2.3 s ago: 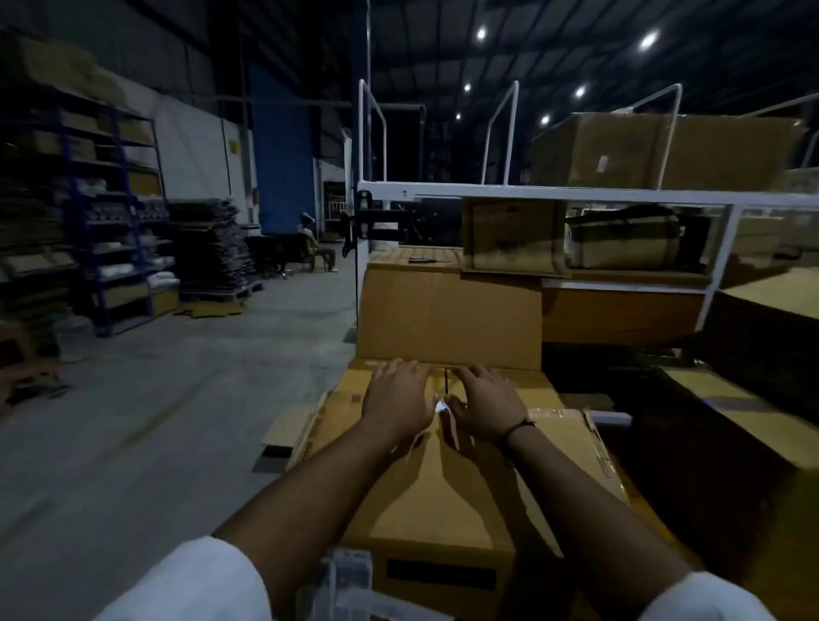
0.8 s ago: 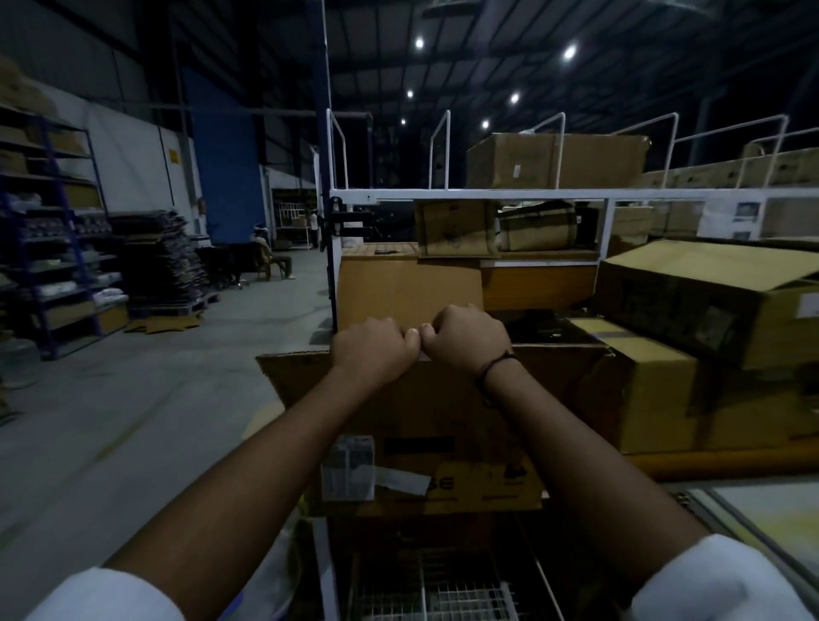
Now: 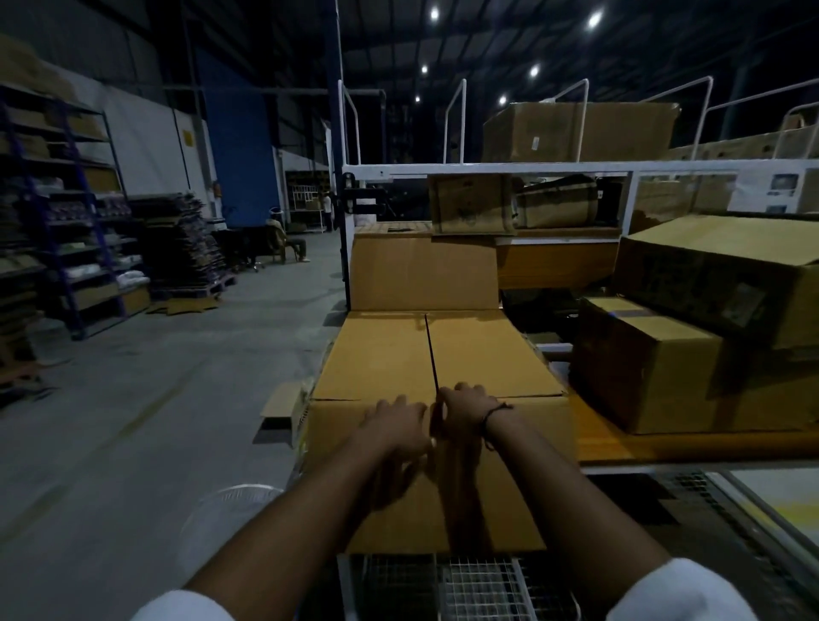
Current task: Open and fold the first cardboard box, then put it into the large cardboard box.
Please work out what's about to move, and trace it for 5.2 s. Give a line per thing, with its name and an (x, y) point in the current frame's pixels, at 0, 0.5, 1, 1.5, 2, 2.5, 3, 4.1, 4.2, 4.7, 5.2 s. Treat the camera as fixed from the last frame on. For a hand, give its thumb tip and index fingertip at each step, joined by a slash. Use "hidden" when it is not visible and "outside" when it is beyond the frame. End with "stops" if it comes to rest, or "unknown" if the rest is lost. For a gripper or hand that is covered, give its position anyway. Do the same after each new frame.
large brown cardboard box: (435, 403) (437, 397) (439, 404) (444, 402) (435, 399) (432, 405) (422, 397) (433, 390) stops
left hand: (433, 441)/(423, 407) (423, 436)/(419, 391) (357, 381)/(353, 348) (326, 410)/(315, 395) (415, 396)/(405, 375) (526, 412)/(517, 387) (548, 408)/(534, 394) (440, 428)/(412, 395) (439, 430)/(411, 394) (403, 440)/(379, 391) (379, 445)/(357, 396)
right hand: (436, 432)/(442, 406) (425, 403)/(436, 405) (348, 350)/(355, 325) (332, 402)/(333, 398) (431, 376)/(451, 366) (560, 383)/(573, 364) (561, 383)/(566, 393) (452, 429)/(452, 396) (454, 433)/(457, 395) (496, 450)/(494, 396) (504, 452)/(505, 399)

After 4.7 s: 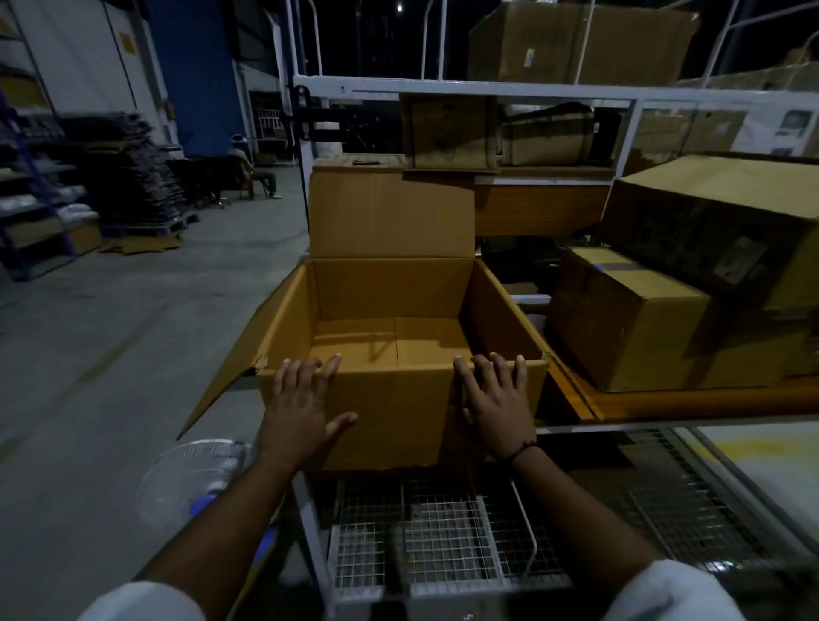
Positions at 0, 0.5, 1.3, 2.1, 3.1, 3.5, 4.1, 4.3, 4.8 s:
large brown cardboard box: (397, 352) (391, 348) (386, 355) (414, 336) (651, 249) stops
yellowish cardboard box with white labels: (723, 230) (723, 230) (723, 230) (723, 230) outside outside outside outside outside
left hand: (358, 412)/(332, 356) (331, 418)/(306, 362) (376, 430)/(375, 351) (534, 370)/(533, 327) (813, 266)/(816, 220) outside/(810, 204) (736, 232)/(737, 200) (698, 230)/(702, 198) (666, 230)/(672, 194)
right hand: (462, 419)/(463, 362) (471, 421)/(475, 364) (464, 417)/(473, 365) (531, 362)/(531, 349) outside outside outside outside outside

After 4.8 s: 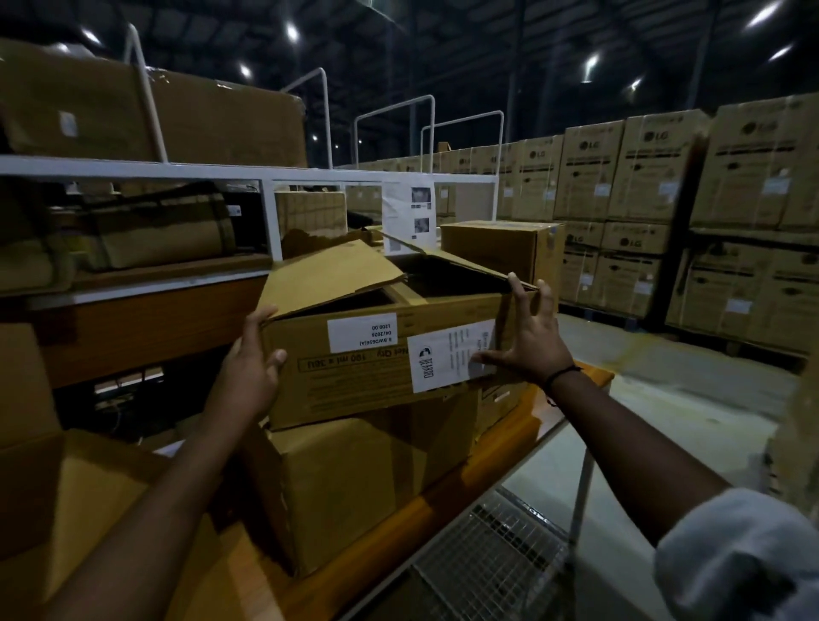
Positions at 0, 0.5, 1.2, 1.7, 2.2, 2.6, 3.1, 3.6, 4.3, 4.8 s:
yellowish cardboard box with white labels: (390, 327) (365, 334) (353, 340) (216, 388) outside outside hidden hidden hidden outside
left hand: (281, 352)/(272, 305) (274, 371)/(273, 299) (293, 381)/(255, 313) (137, 437)/(72, 338) outside unknown
right hand: (474, 360)/(509, 278) (449, 376)/(481, 287) (442, 377)/(491, 311) (369, 419)/(431, 324) (121, 533)/(193, 374) outside outside outside outside (24, 619)/(51, 555)

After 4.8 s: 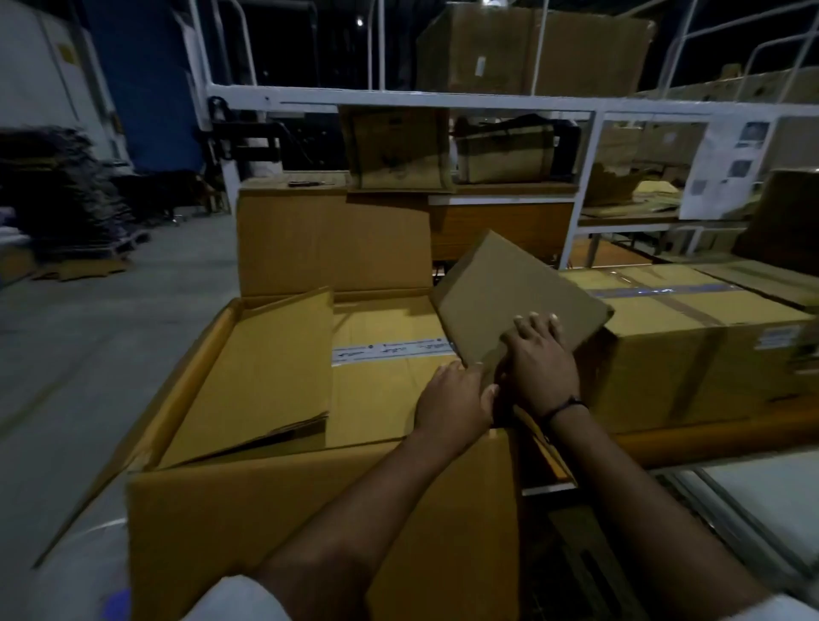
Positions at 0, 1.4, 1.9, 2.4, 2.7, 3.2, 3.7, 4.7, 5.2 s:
yellowish cardboard box with white labels: (358, 371) (366, 376) (352, 374) (321, 378) (295, 376) (300, 373) (306, 374) (314, 365) (264, 435)
left hand: (493, 383)/(487, 370) (530, 403)/(520, 387) (386, 404)/(376, 373) (215, 381)/(225, 334) (140, 432)/(138, 393) (152, 417)/(151, 399) (165, 415)/(168, 388) (277, 274)/(254, 315) (284, 489)/(277, 507)
right hand: (499, 366)/(505, 341) (535, 388)/(526, 381) (426, 365)/(434, 341) (216, 391)/(218, 361) (129, 450)/(122, 431) (226, 394)/(243, 370) (315, 356)/(334, 347) (305, 284)/(319, 305) (289, 496)/(291, 482)

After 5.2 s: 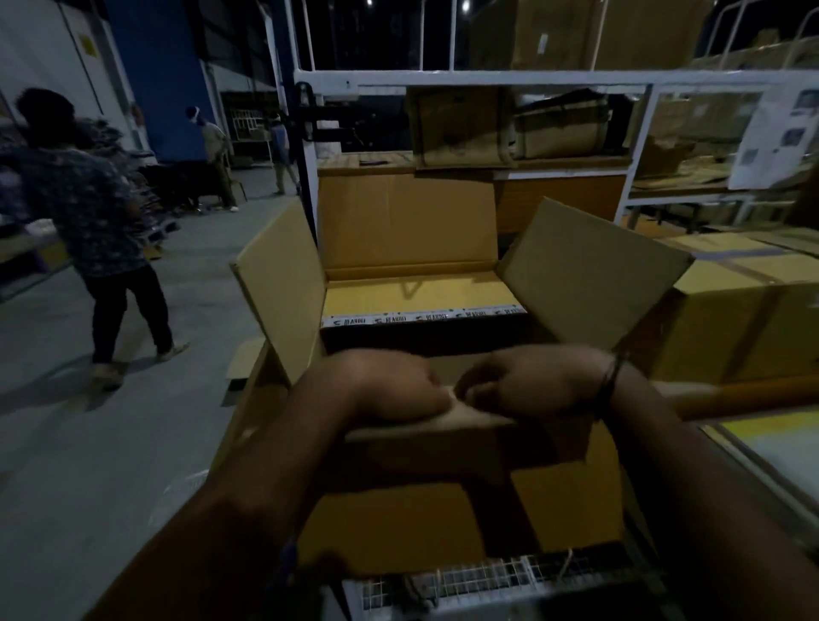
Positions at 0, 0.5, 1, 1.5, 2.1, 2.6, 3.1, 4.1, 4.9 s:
left hand: (460, 390)/(445, 408) (449, 467)/(418, 357) (442, 451)/(421, 360) (441, 449)/(413, 361) (441, 455)/(407, 372) (441, 455)/(410, 373) (429, 444)/(406, 372) (416, 422)/(393, 374) (420, 380)/(403, 364)
right hand: (469, 392)/(454, 390) (438, 471)/(465, 356) (439, 451)/(465, 359) (437, 439)/(448, 364) (437, 418)/(464, 359) (502, 397)/(536, 351) (416, 418)/(427, 369) (414, 416)/(429, 366) (439, 394)/(446, 362)

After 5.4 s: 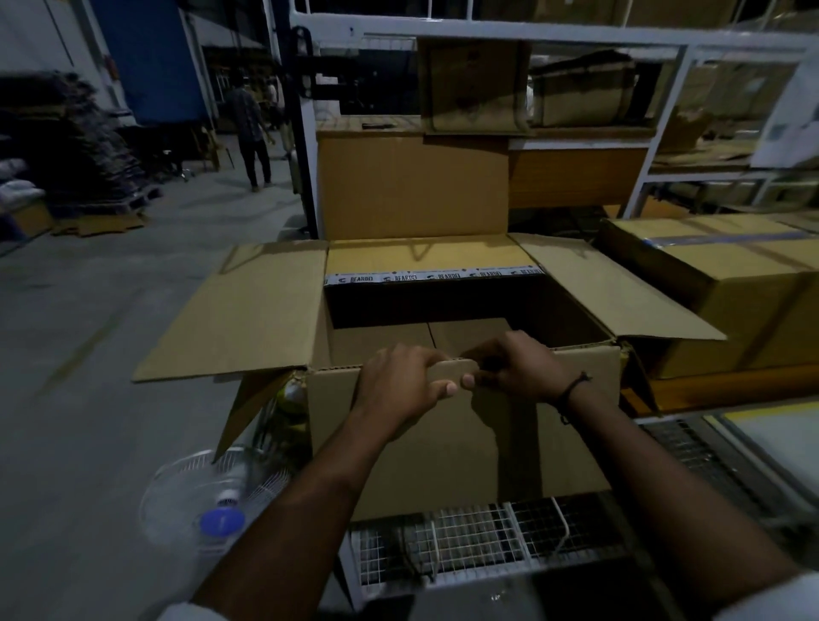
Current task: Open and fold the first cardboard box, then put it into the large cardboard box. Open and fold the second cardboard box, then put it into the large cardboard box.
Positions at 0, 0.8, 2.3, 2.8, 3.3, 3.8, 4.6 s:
yellowish cardboard box with white labels: (450, 352) (447, 319) (427, 283) (428, 287) (435, 309) stops
left hand: (460, 380)/(446, 352) (447, 322)/(434, 337) (397, 237)/(396, 189) (398, 223)/(382, 186) (424, 245)/(407, 202) (487, 271)/(463, 226) (747, 272)/(728, 235)
right hand: (465, 380)/(458, 353) (453, 304)/(457, 311) (436, 230)/(429, 193) (465, 212)/(480, 169) (504, 241)/(515, 196) (542, 265)/(549, 215) (746, 263)/(748, 242)

